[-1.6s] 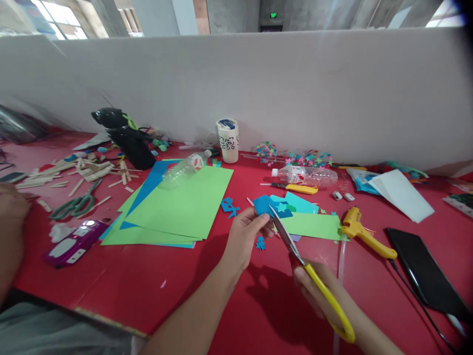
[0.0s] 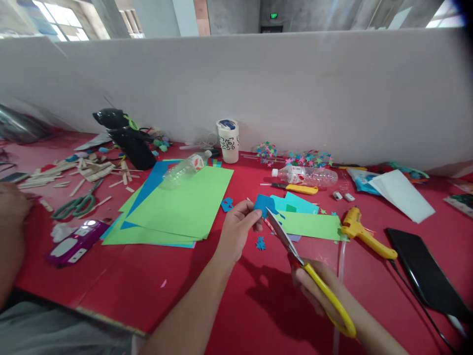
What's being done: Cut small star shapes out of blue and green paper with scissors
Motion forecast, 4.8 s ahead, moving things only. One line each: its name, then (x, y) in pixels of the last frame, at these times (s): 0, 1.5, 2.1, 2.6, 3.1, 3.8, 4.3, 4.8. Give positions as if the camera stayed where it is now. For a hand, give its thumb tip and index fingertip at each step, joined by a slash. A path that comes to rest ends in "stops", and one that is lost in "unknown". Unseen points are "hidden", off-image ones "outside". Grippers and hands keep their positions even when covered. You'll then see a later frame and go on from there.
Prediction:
blue paper piece with star cutouts: (265, 207) (268, 209) (268, 210) (268, 211) (268, 213) (270, 208) (270, 212) (268, 216)
right hand: (295, 267)/(302, 285) (298, 267)/(311, 283) (302, 269)/(314, 287) (303, 270)/(314, 291) (304, 270)/(318, 289) (296, 266)/(310, 284) (302, 271)/(316, 288) (297, 273)/(314, 289)

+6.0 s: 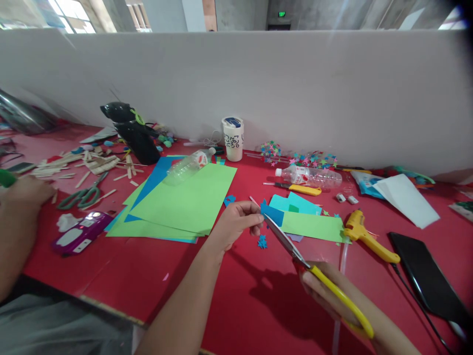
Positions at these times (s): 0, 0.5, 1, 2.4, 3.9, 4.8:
right hand: (302, 271)/(317, 290) (304, 272)/(318, 290) (303, 269)/(315, 288) (302, 266)/(311, 286) (288, 268)/(307, 281) (300, 268)/(313, 286)

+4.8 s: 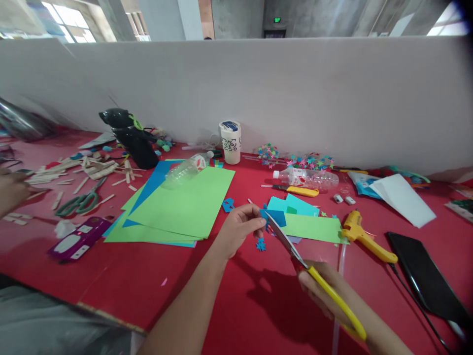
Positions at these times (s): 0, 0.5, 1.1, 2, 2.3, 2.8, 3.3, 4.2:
blue paper piece with star cutouts: (275, 218) (277, 214) (276, 215) (273, 213) (268, 214) stops
right hand: (297, 270)/(311, 289) (295, 272)/(308, 289) (295, 270)/(310, 289) (288, 271)/(301, 286) (298, 275)/(308, 291) (304, 277)/(315, 292) (298, 272)/(313, 288) (297, 273)/(313, 290)

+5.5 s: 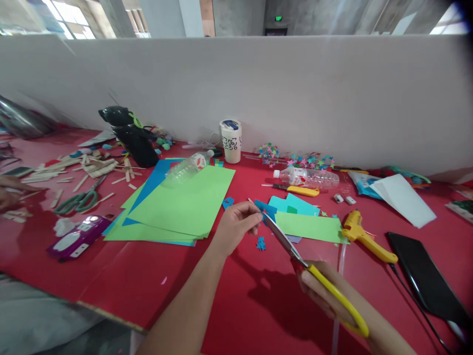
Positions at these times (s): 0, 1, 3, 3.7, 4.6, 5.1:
yellow-handled scissors: (307, 266) (310, 269) (329, 240) (329, 240) (328, 244) (323, 246)
blue paper piece with star cutouts: (267, 212) (277, 219) (299, 248) (299, 248) (293, 251) (276, 224)
left hand: (262, 216)/(261, 219) (270, 222)/(264, 228) (277, 238)/(275, 243) (272, 230)/(264, 239) (303, 261)/(301, 257) (285, 231)/(281, 233)
right hand: (301, 270)/(309, 292) (304, 274)/(318, 290) (308, 249)/(314, 258) (310, 251)/(318, 261) (307, 249)/(313, 263) (313, 252)/(315, 267)

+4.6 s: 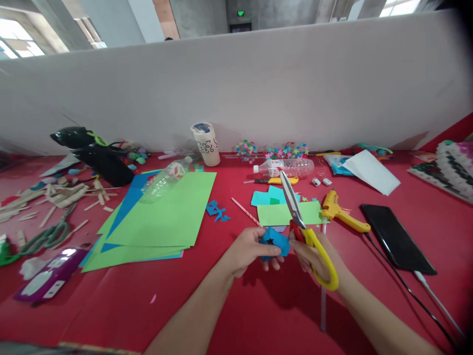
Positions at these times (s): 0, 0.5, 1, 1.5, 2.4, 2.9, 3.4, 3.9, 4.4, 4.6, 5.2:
yellow-handled scissors: (305, 229) (300, 232) (288, 252) (288, 253) (288, 252) (289, 252) (291, 252) (290, 252) (291, 250) (290, 251) (289, 255)
blue paper piece with star cutouts: (274, 243) (255, 220) (240, 210) (240, 211) (240, 211) (240, 211) (239, 210) (238, 211) (240, 214) stops
left hand: (282, 250)/(282, 247) (262, 225)/(260, 228) (245, 213)/(246, 216) (247, 215)/(247, 217) (247, 215)/(247, 218) (246, 215)/(245, 219) (246, 216)/(246, 220) (244, 213)/(246, 217) (247, 216)/(245, 218) (248, 216)/(248, 217) (248, 218)/(246, 221)
right hand: (286, 238)/(294, 249) (290, 240)/(296, 253) (277, 262)/(289, 269) (278, 261)/(290, 270) (277, 258)/(291, 271) (277, 259)/(293, 268) (278, 258)/(294, 268) (277, 259)/(294, 267) (284, 258)/(292, 271) (283, 258)/(292, 272) (279, 259)/(289, 276)

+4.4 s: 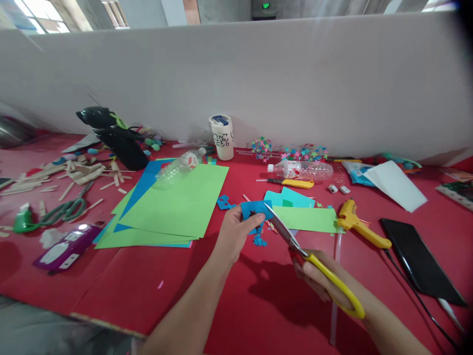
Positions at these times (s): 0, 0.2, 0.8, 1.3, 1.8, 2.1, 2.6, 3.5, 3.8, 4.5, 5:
yellow-handled scissors: (307, 256) (307, 257) (305, 261) (301, 264) (303, 263) (304, 263) (303, 261) (300, 267) (299, 267) (305, 262) (306, 262)
blue paper piece with star cutouts: (256, 212) (256, 213) (256, 214) (258, 216) (257, 216) (257, 212) (256, 205) (254, 201) stops
right hand: (301, 264)/(306, 278) (300, 263)/(306, 279) (296, 264)/(302, 282) (290, 265)/(297, 285) (291, 265)/(303, 282) (292, 265)/(307, 281) (292, 263)/(304, 280) (282, 268)/(299, 279) (283, 268)/(297, 281) (294, 266)/(310, 280) (298, 270)/(307, 282)

